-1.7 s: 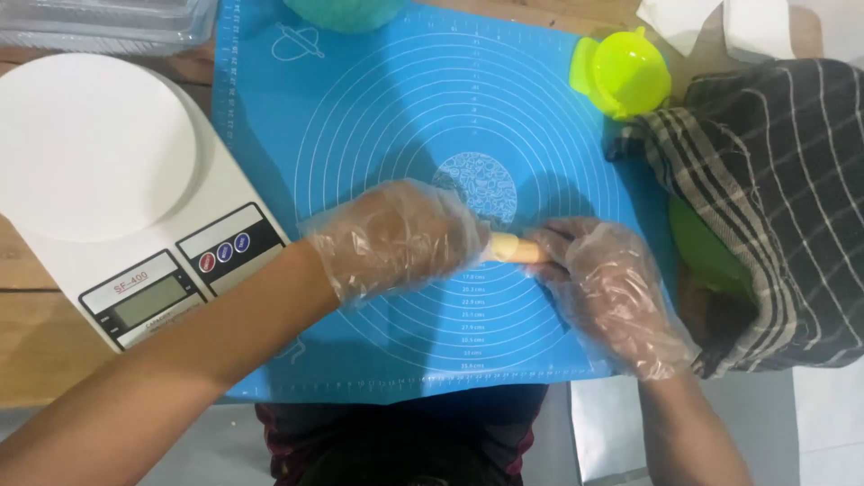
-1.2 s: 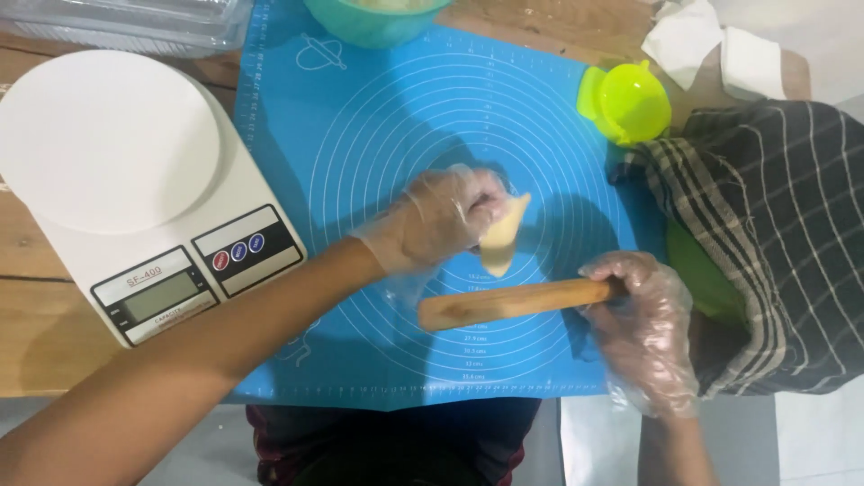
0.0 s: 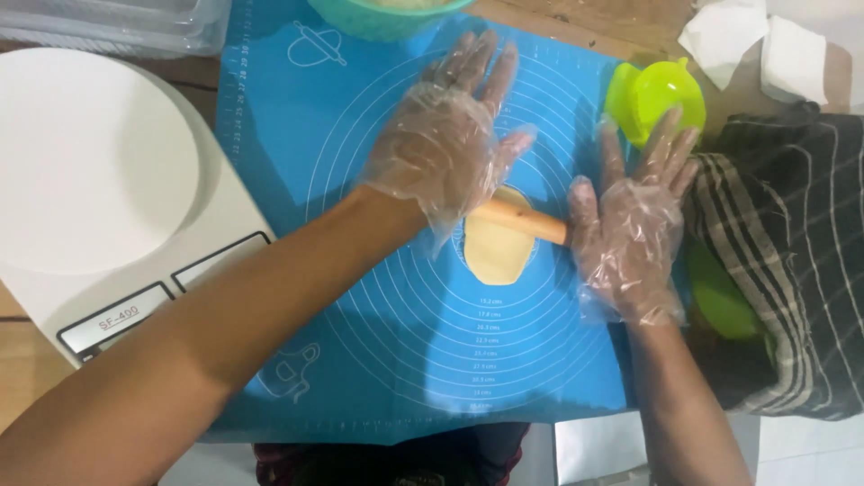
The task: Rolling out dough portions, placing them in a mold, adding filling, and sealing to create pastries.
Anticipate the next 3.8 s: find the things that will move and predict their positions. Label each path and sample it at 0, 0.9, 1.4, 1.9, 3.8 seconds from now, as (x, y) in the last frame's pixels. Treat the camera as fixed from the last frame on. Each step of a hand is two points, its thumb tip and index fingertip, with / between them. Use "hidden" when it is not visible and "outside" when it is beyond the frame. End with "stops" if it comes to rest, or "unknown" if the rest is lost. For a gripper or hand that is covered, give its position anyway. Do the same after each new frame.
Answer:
wooden rolling pin: (506, 216) (507, 215) (505, 245) (506, 292) (506, 269)
left hand: (532, 141)/(515, 47) (521, 150)/(505, 51) (460, 186)/(472, 133) (466, 278)/(468, 211) (486, 211)/(468, 151)
right hand: (582, 184)/(613, 120) (579, 184)/(587, 118) (566, 232)/(582, 180) (550, 305)/(591, 239) (568, 296)/(554, 258)

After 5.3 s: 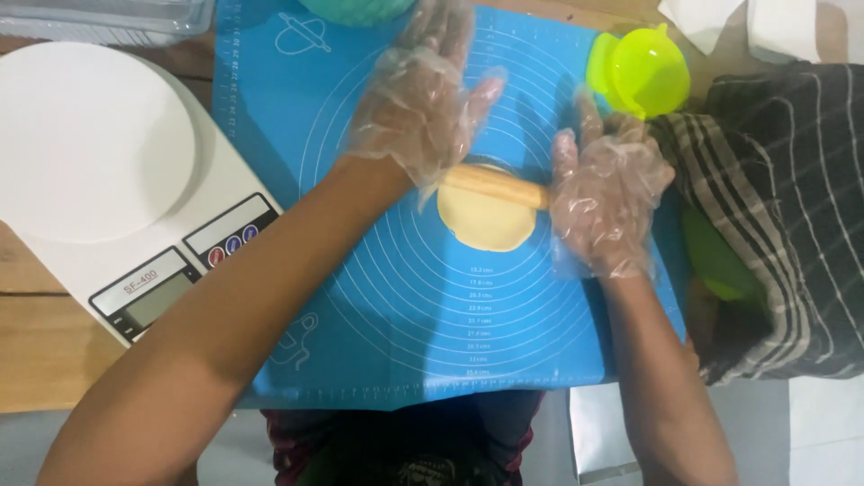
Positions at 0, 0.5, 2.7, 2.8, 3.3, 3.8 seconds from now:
wooden rolling pin: (493, 185) (493, 211) (499, 194) (493, 191) (512, 211) (511, 210)
left hand: (496, 82)/(466, 6) (494, 146)/(469, 63) (499, 160)/(506, 122) (491, 168)/(493, 150) (476, 166)/(487, 147) (504, 113)/(494, 52)
right hand: (565, 133)/(590, 89) (568, 183)/(596, 132) (577, 178)/(552, 167) (529, 205)/(524, 178) (510, 241)/(500, 239) (591, 186)/(597, 138)

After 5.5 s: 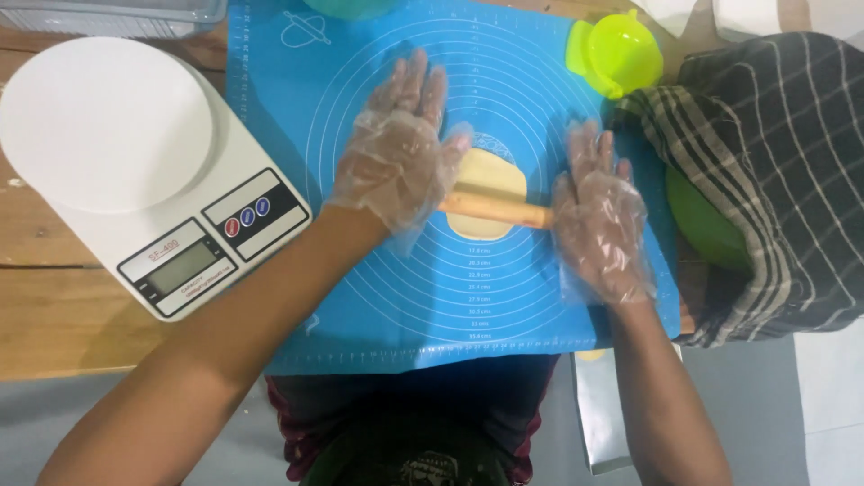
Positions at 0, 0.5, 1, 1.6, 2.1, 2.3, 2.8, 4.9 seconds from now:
wooden rolling pin: (494, 209) (500, 181) (502, 174) (504, 161) (512, 148) (515, 145) (502, 153) (504, 116)
piece of pale dough: (483, 194) (481, 193) (486, 193) (481, 189) (484, 192) (484, 193) (482, 183) (482, 177)
left hand: (379, 107)/(433, 75) (500, 66)/(470, 1) (505, 46)/outside (519, 82)/(496, 5) (509, 45)/(483, 25) (488, 50)/(499, 27) (508, 56)/outside (466, 43)/(454, 63)
right hand: (566, 178)/(580, 122) (580, 124)/(588, 76) (585, 116)/(593, 70) (573, 82)/(569, 46) (586, 51)/(574, 39) (590, 42)/(574, 27) (577, 80)/(564, 59) (547, 96)/(551, 106)

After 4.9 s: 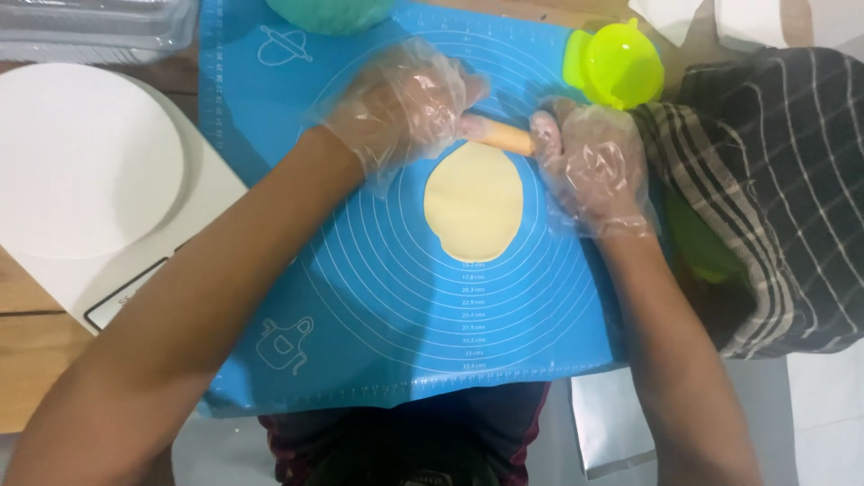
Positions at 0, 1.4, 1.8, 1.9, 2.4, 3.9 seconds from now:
wooden rolling pin: (495, 134) (487, 188) (492, 204) (490, 211) (484, 227) (612, 226)
left hand: (455, 63)/(443, 83) (475, 124)/(453, 48) (390, 109)/(427, 72) (404, 145)/(414, 95) (440, 196)/(427, 135) (463, 142)/(502, 118)
right hand: (541, 111)/(545, 119) (545, 151)/(552, 96) (547, 178)/(546, 127) (545, 180)/(547, 132) (544, 215)/(549, 160) (643, 284)/(655, 256)

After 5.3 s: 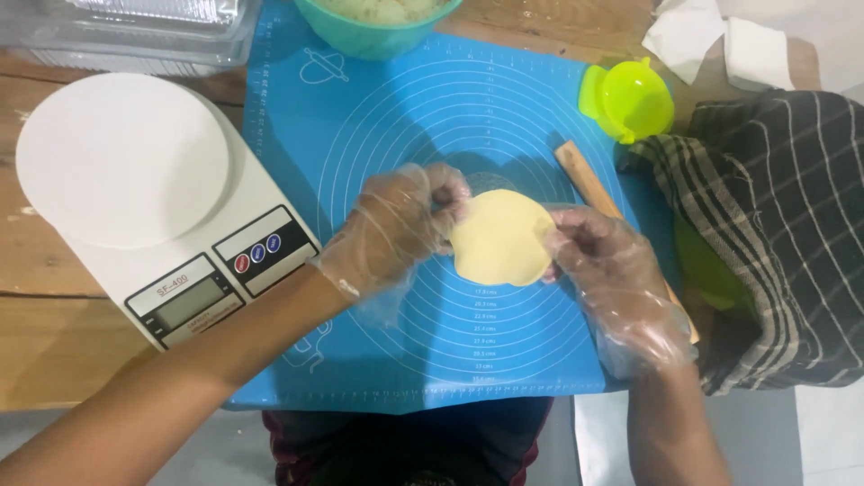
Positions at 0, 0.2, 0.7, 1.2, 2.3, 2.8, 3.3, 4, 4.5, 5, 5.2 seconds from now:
wooden rolling pin: (626, 243) (625, 242) (626, 229) (501, 259) (512, 177) (515, 193) (508, 175) (510, 156) (509, 169) (506, 199) (504, 218)
piece of pale dough: (502, 238) (484, 233) (479, 227) (489, 235) (489, 226) (487, 224) (484, 228) (484, 228) (482, 224) (491, 217) (492, 218)
left hand: (473, 207)/(470, 212) (426, 199)/(444, 195) (487, 279)/(449, 308) (495, 226)/(490, 143) (451, 117)/(436, 115) (506, 78)/(498, 33) (497, 129)/(489, 59) (410, 102)/(411, 92) (484, 106)/(477, 47) (462, 164)/(442, 117) (462, 201)/(444, 138)
right hand: (549, 243)/(549, 222) (559, 218)/(559, 186) (623, 253)/(642, 241) (522, 267)/(539, 209) (676, 98)/(611, 86) (625, 149)/(635, 126) (573, 119)/(592, 63) (575, 95)/(590, 80) (655, 133)/(649, 75) (577, 175)/(585, 137) (578, 198)/(589, 153)

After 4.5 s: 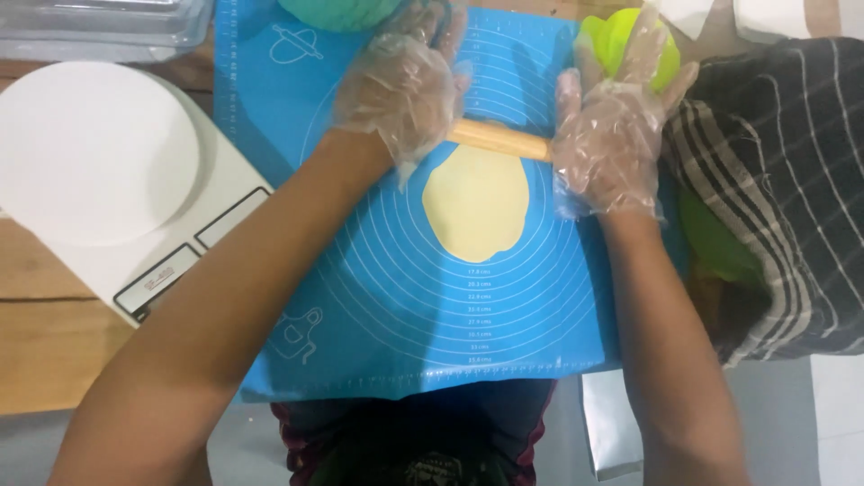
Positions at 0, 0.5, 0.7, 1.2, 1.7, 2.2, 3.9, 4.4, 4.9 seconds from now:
wooden rolling pin: (499, 139) (494, 171) (492, 191) (498, 233) (503, 261) (513, 280) (646, 222) (648, 220) (601, 207)
piece of pale dough: (475, 198) (482, 190) (482, 190) (479, 197) (476, 198) (477, 203) (501, 220) (475, 200) (473, 198)
left hand: (472, 74)/(459, 10) (448, 136)/(426, 88) (448, 174)/(427, 109) (449, 262)/(434, 190) (444, 316)/(440, 243) (473, 328)/(445, 284) (455, 142)/(422, 137) (471, 271)/(504, 199) (467, 213)/(462, 212)
right hand: (650, 90)/(643, 28) (566, 139)/(576, 100) (568, 164)/(580, 116) (572, 226)/(573, 171) (581, 276)/(587, 213) (579, 298)/(587, 251) (557, 227)/(564, 209) (605, 206)/(629, 167) (611, 238)/(626, 219)

